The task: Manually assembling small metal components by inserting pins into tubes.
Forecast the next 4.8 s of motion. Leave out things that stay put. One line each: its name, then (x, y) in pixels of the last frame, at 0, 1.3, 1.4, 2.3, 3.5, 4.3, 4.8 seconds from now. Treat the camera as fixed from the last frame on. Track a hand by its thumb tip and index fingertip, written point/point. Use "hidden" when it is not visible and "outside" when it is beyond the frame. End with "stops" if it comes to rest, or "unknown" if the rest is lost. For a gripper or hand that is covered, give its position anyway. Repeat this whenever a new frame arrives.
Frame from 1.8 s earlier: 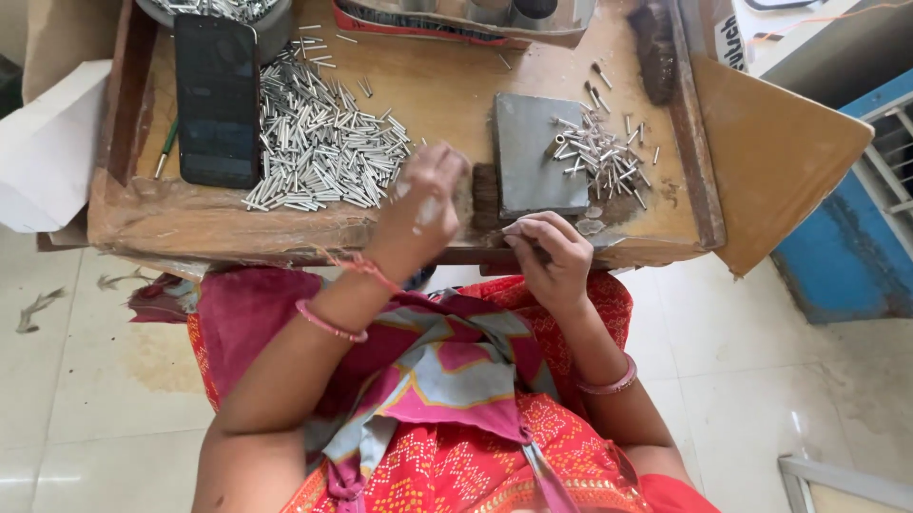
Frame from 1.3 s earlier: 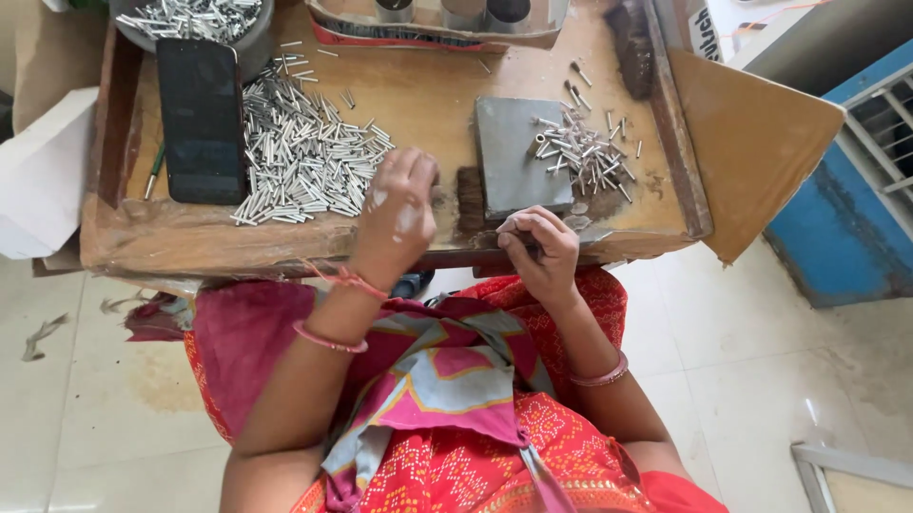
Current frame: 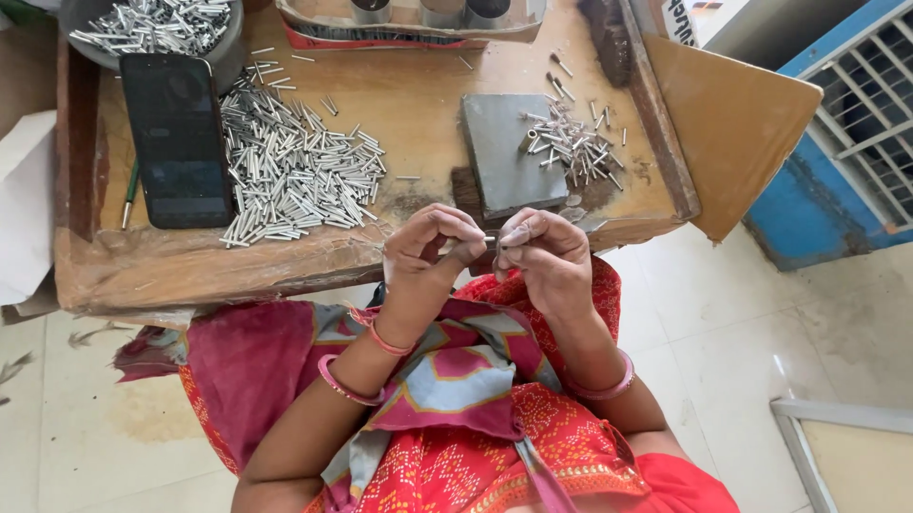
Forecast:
small silver metal tube: (481, 239) (491, 247) (490, 247) (491, 250) (490, 253) (498, 258) (509, 260)
left hand: (481, 248)/(477, 239) (484, 251)/(476, 246) (485, 249)/(477, 245) (486, 254)/(475, 253) (483, 250)/(469, 260) (490, 257)/(475, 269) (492, 258)/(480, 265)
right hand: (515, 248)/(515, 242) (500, 252)/(508, 221) (508, 250)/(508, 240) (496, 260)/(510, 230) (494, 263)/(500, 245) (491, 262)/(498, 257) (515, 260)/(519, 248)

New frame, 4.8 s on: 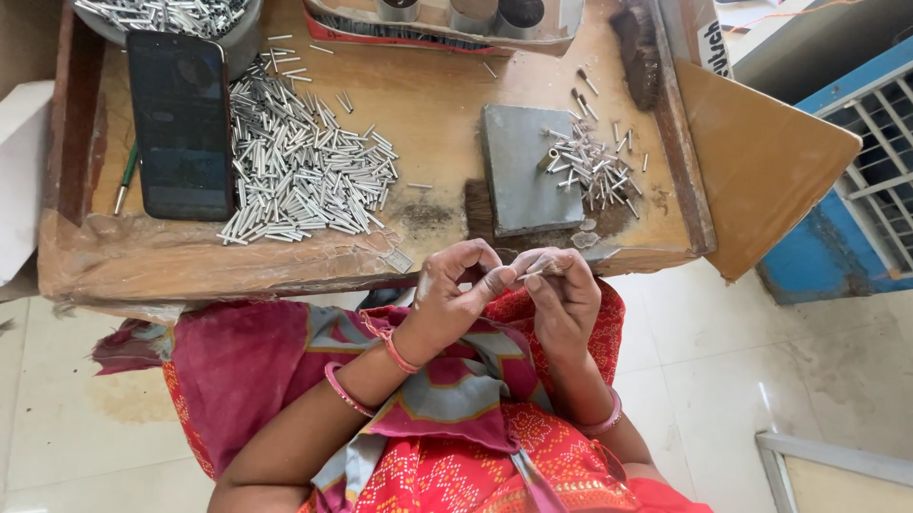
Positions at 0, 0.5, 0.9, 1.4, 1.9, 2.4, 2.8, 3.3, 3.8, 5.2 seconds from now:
small silver metal tube: (526, 276) (513, 266) (514, 272) (516, 273) (519, 274) (517, 275) (519, 280) (510, 286) (509, 287) (515, 292)
left hand: (510, 274)/(496, 279) (506, 270)/(509, 258) (505, 275)/(512, 266) (511, 277)/(514, 274) (509, 280)/(509, 276) (505, 283)/(507, 276) (506, 287)/(508, 282) (498, 293)/(500, 289) (498, 295)/(497, 290) (501, 300)/(499, 292)
right hand: (533, 277)/(538, 265) (517, 278)/(533, 256) (509, 282)/(539, 253) (512, 289)/(529, 258) (523, 278)/(529, 272) (520, 278)/(528, 272) (523, 281)/(528, 274) (516, 282)/(520, 277) (519, 282)/(521, 273) (526, 285)/(528, 284)

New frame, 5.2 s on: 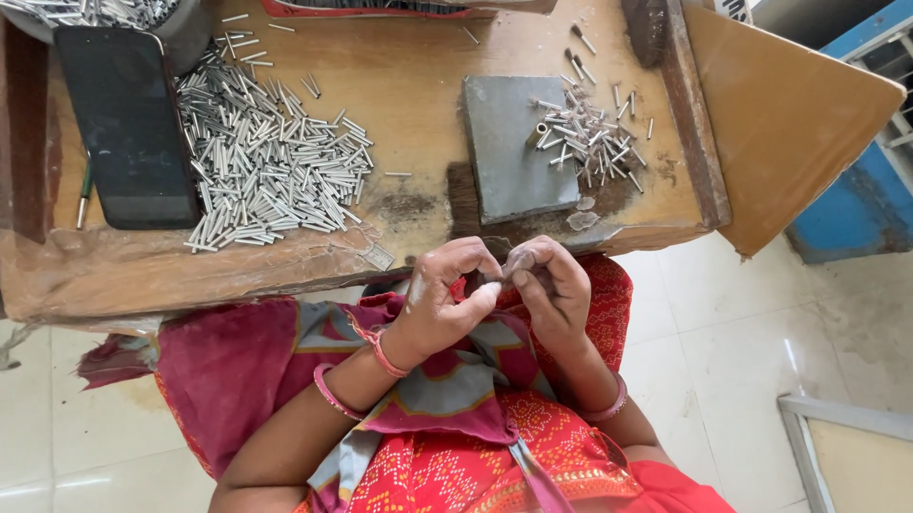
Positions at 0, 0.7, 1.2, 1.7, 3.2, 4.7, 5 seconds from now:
small silver metal tube: (506, 278) (504, 278) (491, 267) hidden (452, 237) (479, 268) (474, 266)
small tuft of brown bristles: (494, 279) (494, 280) (426, 248) (456, 254) hidden hidden hidden
left hand: (490, 288)/(488, 279) (490, 287)/(488, 279) (421, 256)/(419, 253) (435, 295)/(445, 280) (445, 237)/(444, 210) (461, 274)/(448, 272) (461, 270)/(443, 266)
right hand: (518, 269)/(520, 268) (508, 278)/(508, 271) (504, 264)/(508, 260) (470, 245)/(470, 241) (473, 238)/(475, 230) (487, 263)/(496, 258) (484, 260)/(489, 255)

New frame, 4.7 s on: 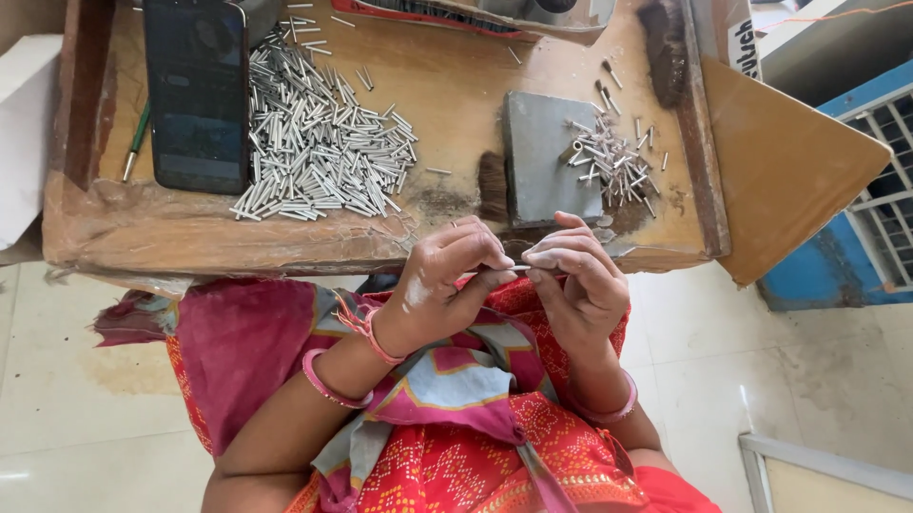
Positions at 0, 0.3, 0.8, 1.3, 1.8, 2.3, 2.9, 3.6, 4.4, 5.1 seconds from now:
right hand: (527, 264)/(537, 260) (522, 262)/(529, 257) (504, 270)/(514, 260) (505, 272)/(515, 266) (512, 270)/(520, 266) (512, 267)/(518, 262) (512, 266)/(519, 257) (512, 268)/(516, 257) (509, 275)/(514, 265) (506, 282)/(512, 269)

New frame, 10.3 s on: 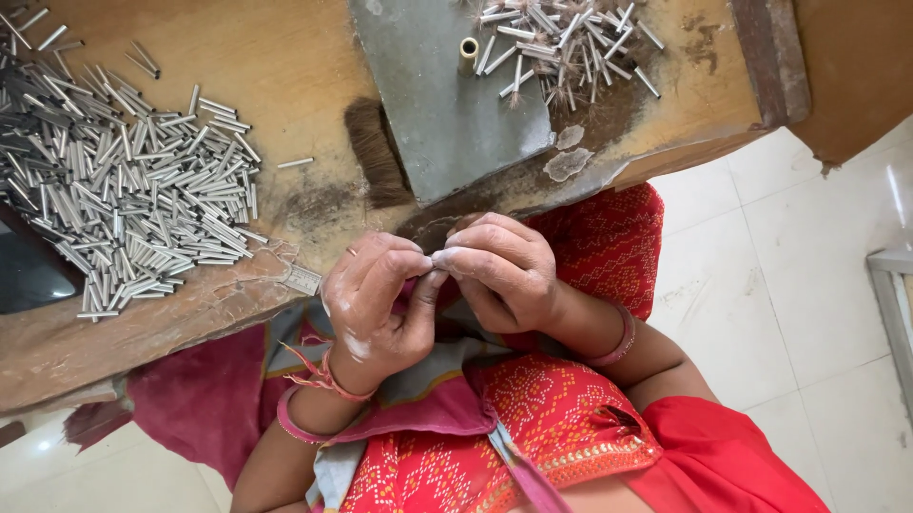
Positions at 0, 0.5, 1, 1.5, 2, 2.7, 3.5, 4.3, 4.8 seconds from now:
small silver metal tube: (434, 261) (441, 266) (442, 268) (518, 263) (466, 205) hidden hidden hidden hidden
pinch of brown bristles: hidden hidden hidden hidden hidden hidden (384, 132) (428, 197) (458, 242)
left hand: (436, 267)/(424, 264) (437, 268)/(420, 269) (437, 263)/(422, 275) (409, 241)/(397, 248) (393, 184)/(386, 161) (312, 139)/(357, 81) (377, 141)/(363, 129) (372, 142)/(324, 55) (428, 281)/(447, 256)
right hand: (450, 263)/(446, 253) (455, 261)/(458, 252) (447, 269)/(452, 262) (535, 260)/(540, 249) (466, 203)/(469, 199) (396, 156)/(378, 135) (417, 125)/(413, 103) (441, 220)/(432, 211) (483, 221)/(472, 214)

